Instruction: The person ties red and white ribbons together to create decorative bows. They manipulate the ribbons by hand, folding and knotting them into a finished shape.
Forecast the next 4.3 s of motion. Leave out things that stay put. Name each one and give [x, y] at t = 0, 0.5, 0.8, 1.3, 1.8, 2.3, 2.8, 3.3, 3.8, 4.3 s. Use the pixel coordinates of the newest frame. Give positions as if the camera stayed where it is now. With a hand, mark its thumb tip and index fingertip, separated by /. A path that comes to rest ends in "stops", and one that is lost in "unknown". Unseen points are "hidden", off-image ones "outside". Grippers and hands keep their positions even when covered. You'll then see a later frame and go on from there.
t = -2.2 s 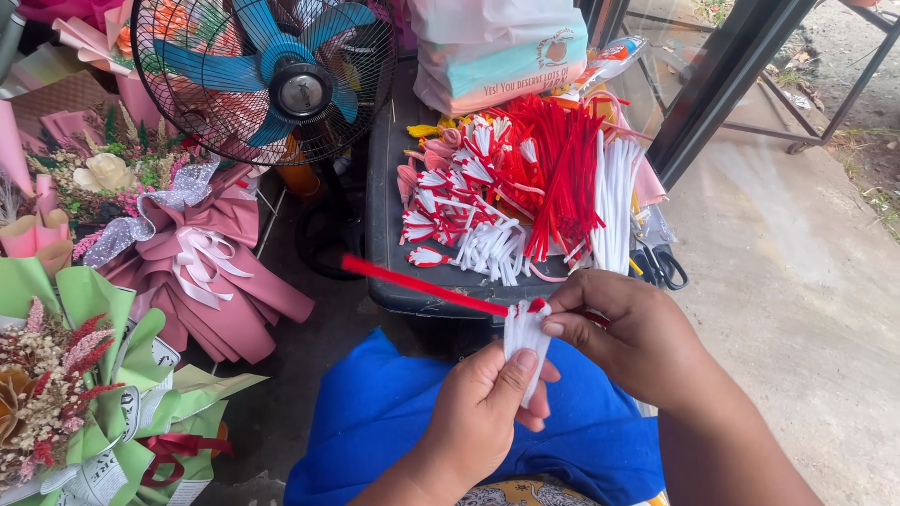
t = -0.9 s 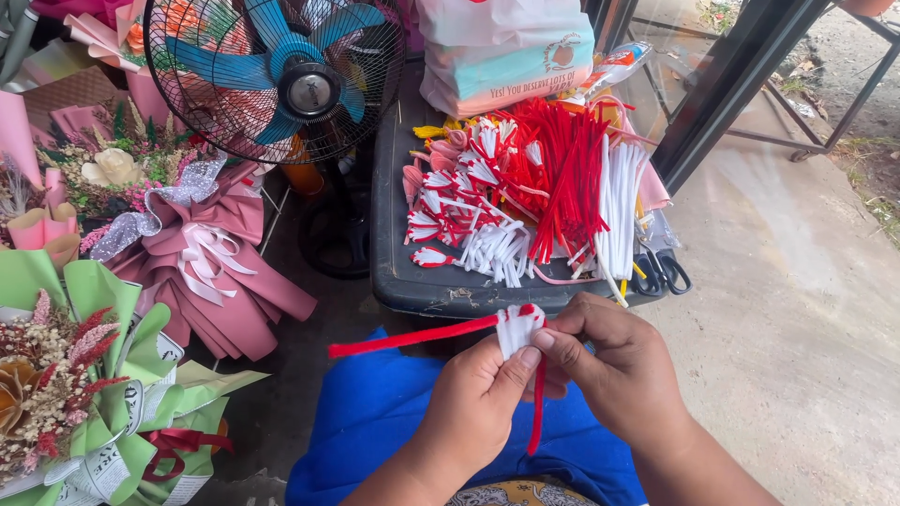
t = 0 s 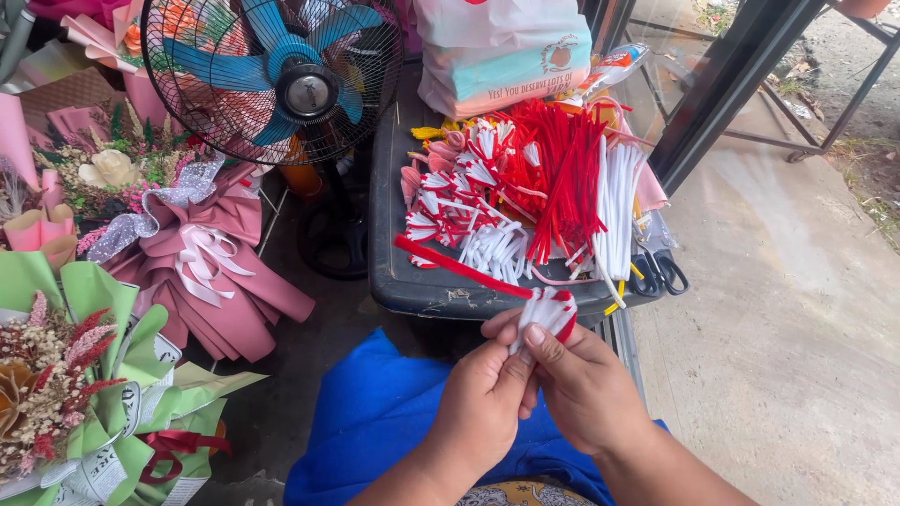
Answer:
red and white pipe cleaner petal: [546, 315] [539, 323] [546, 327] [539, 344] [541, 337] [534, 342] [523, 334] [520, 331] [501, 323] [498, 324]
left hand: [530, 343]/[553, 346] [504, 319]/[510, 289] [487, 311]/[506, 289] [514, 349]/[513, 347] [530, 334]/[519, 331] [535, 329]/[542, 317] [522, 296]/[535, 309] [538, 323]/[527, 340] [521, 313]/[517, 318] [521, 313]/[522, 316]
right hand: [529, 329]/[499, 339] [527, 337]/[512, 358] [533, 339]/[511, 363] [527, 357]/[518, 398] [532, 348]/[521, 368] [518, 360]/[520, 401] [528, 349]/[505, 380] [527, 359]/[507, 390] [517, 366]/[526, 338] [532, 362]/[535, 338]

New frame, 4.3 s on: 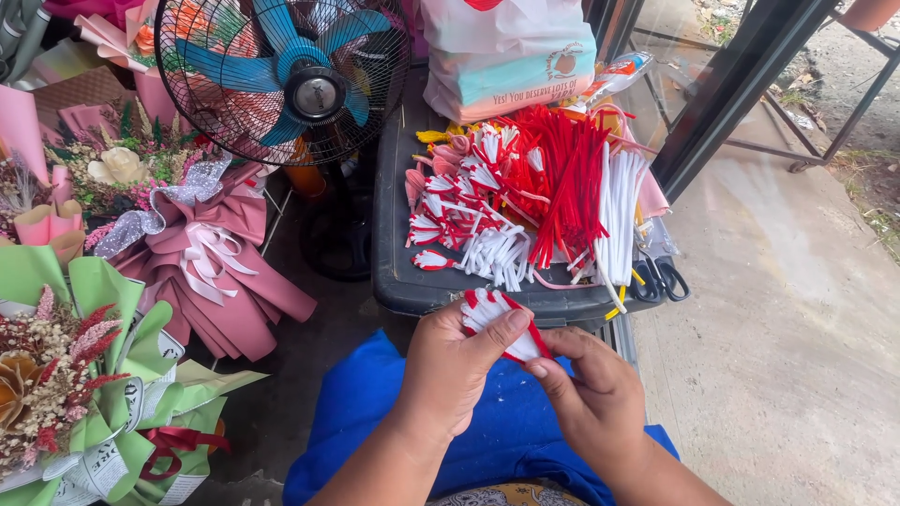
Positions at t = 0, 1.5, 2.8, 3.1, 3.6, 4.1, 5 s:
red and white pipe cleaner petal: [502, 325] [511, 321] [515, 320] [515, 321] [525, 338] [522, 336] [518, 340]
left hand: [525, 314]/[525, 317] [533, 320]/[531, 316] [530, 337]/[527, 343] [532, 339]/[525, 336] [528, 349]/[534, 335] [529, 348]/[530, 331] [519, 351]/[515, 344]
right hand: [535, 364]/[538, 340] [537, 348]/[519, 353] [524, 352]/[515, 376] [530, 353]/[515, 371] [537, 354]/[528, 386] [538, 359]/[527, 385] [537, 364]/[545, 389]

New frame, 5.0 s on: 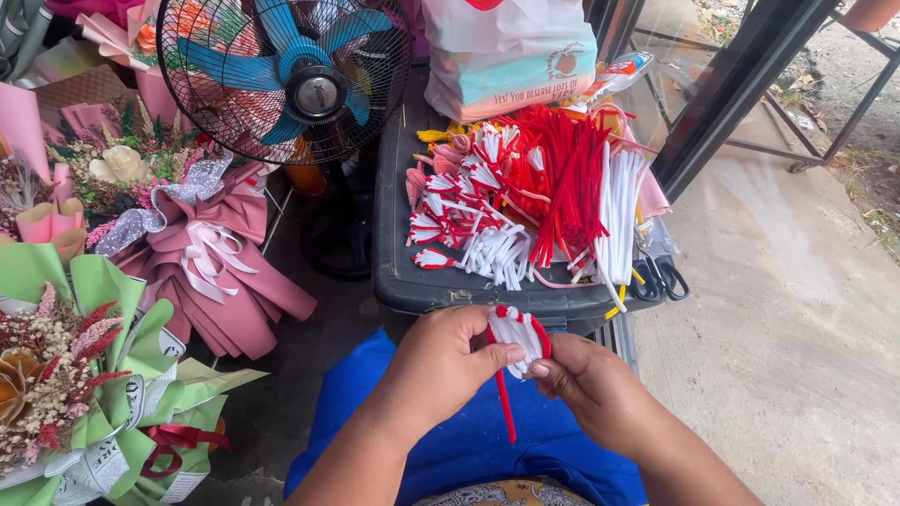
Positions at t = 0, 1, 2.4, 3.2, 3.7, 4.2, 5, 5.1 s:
red and white pipe cleaner petal: [517, 339] [539, 346] [527, 325] [527, 324] [510, 368] [507, 369] [521, 362] [531, 351]
left hand: [519, 349]/[515, 343] [540, 360]/[531, 372] [527, 338]/[519, 337] [521, 354]/[527, 329] [505, 374]/[477, 384] [517, 379]/[510, 398] [525, 365]/[521, 391] [520, 356]/[517, 382]
right hand: [537, 362]/[545, 388] [529, 380]/[534, 417] [529, 347]/[523, 374] [543, 349]/[534, 375] [513, 379]/[529, 384] [525, 387]/[515, 354] [540, 366]/[537, 350] [541, 369]/[551, 316]

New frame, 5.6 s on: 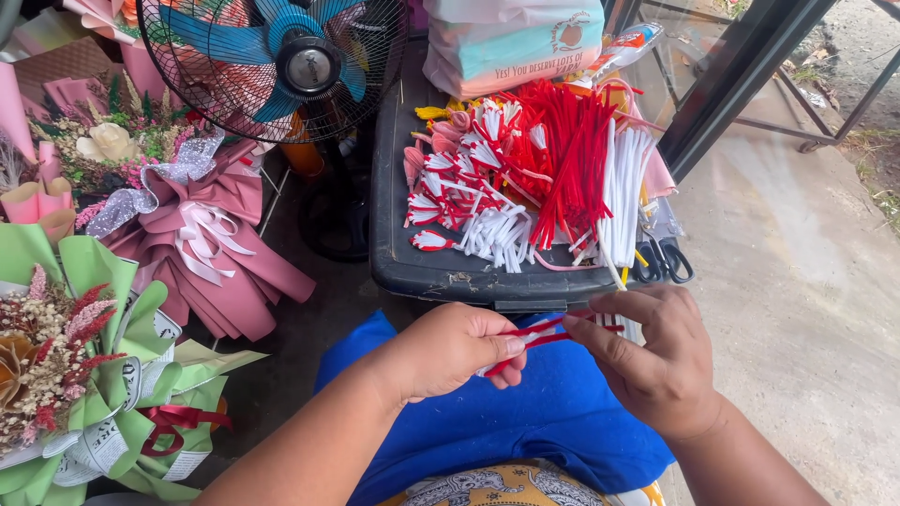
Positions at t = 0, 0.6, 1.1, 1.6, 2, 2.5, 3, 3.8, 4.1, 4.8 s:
red and white pipe cleaner petal: [527, 339] [568, 348] [545, 373] [506, 322] [496, 384] [544, 347] [544, 349] [556, 357] [546, 359] [527, 370]
left hand: [524, 343]/[520, 367] [559, 362]/[550, 367] [526, 376]/[520, 384] [495, 326]/[480, 346] [528, 360]/[526, 385] [526, 366]/[518, 376] [519, 362]/[519, 365] [526, 367]/[530, 373] [542, 362]/[540, 390] [526, 366]/[525, 398]
right hand: [581, 325]/[571, 318] [568, 351]/[561, 353] [549, 350]/[545, 363] [509, 360]/[515, 334] [541, 358]/[527, 341] [542, 359]/[547, 353] [553, 351]/[549, 340] [557, 365]/[567, 354] [557, 363]/[576, 359] [540, 366]/[551, 352]

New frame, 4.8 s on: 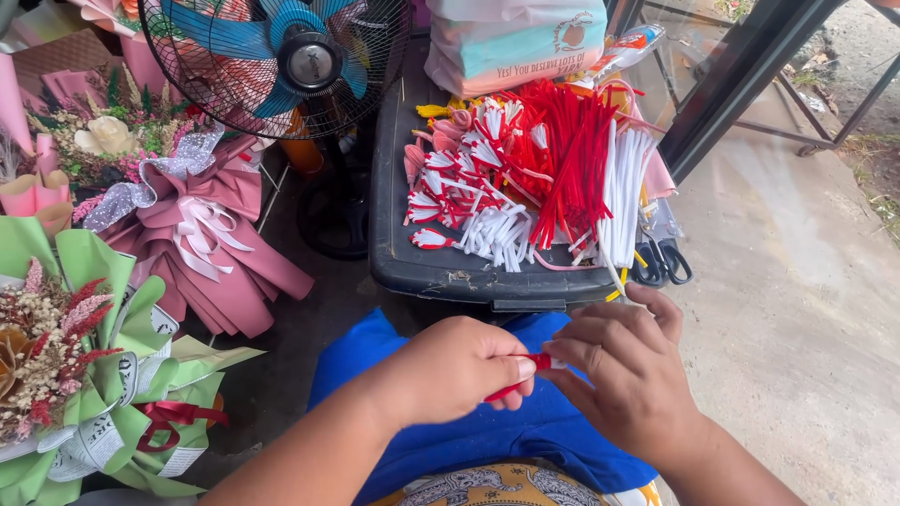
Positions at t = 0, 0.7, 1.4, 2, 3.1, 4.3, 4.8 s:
red and white pipe cleaner petal: [529, 367] [522, 335] [545, 337] [547, 339] [547, 325] [539, 349] [529, 347]
left hand: [528, 363]/[527, 395] [526, 340]/[527, 302] [532, 359]/[519, 385] [522, 355]/[526, 370] [528, 342]/[505, 365] [526, 372]/[502, 397] [515, 371]/[489, 402]
right hand: [542, 363]/[553, 349] [554, 361]/[566, 358] [536, 362]/[535, 312] [519, 341]/[532, 333] [533, 327]/[543, 320] [563, 314]/[566, 334] [562, 314]/[563, 331]

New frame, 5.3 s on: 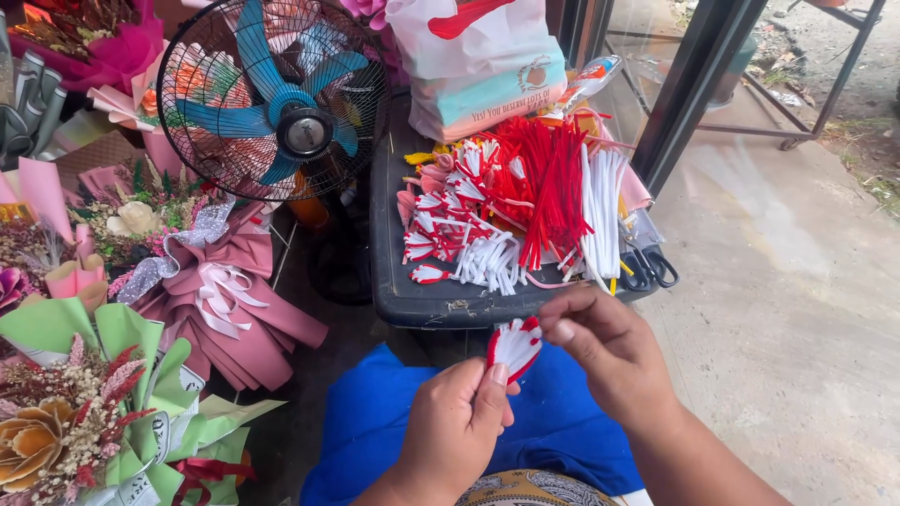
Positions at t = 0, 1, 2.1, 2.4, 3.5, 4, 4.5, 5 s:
red and white pipe cleaner petal: [513, 349] [494, 251] hidden hidden hidden hidden hidden hidden
left hand: [498, 371]/[505, 402] [468, 379]/[476, 375] [450, 384]/[461, 382] stops
right hand: [554, 326]/[546, 315] [517, 280]/[513, 293] [526, 247]/[532, 258] [569, 231]/[567, 229] [539, 230]/[546, 241] [567, 269]/[565, 265] [597, 260]/[600, 263] [547, 287]/[549, 281]

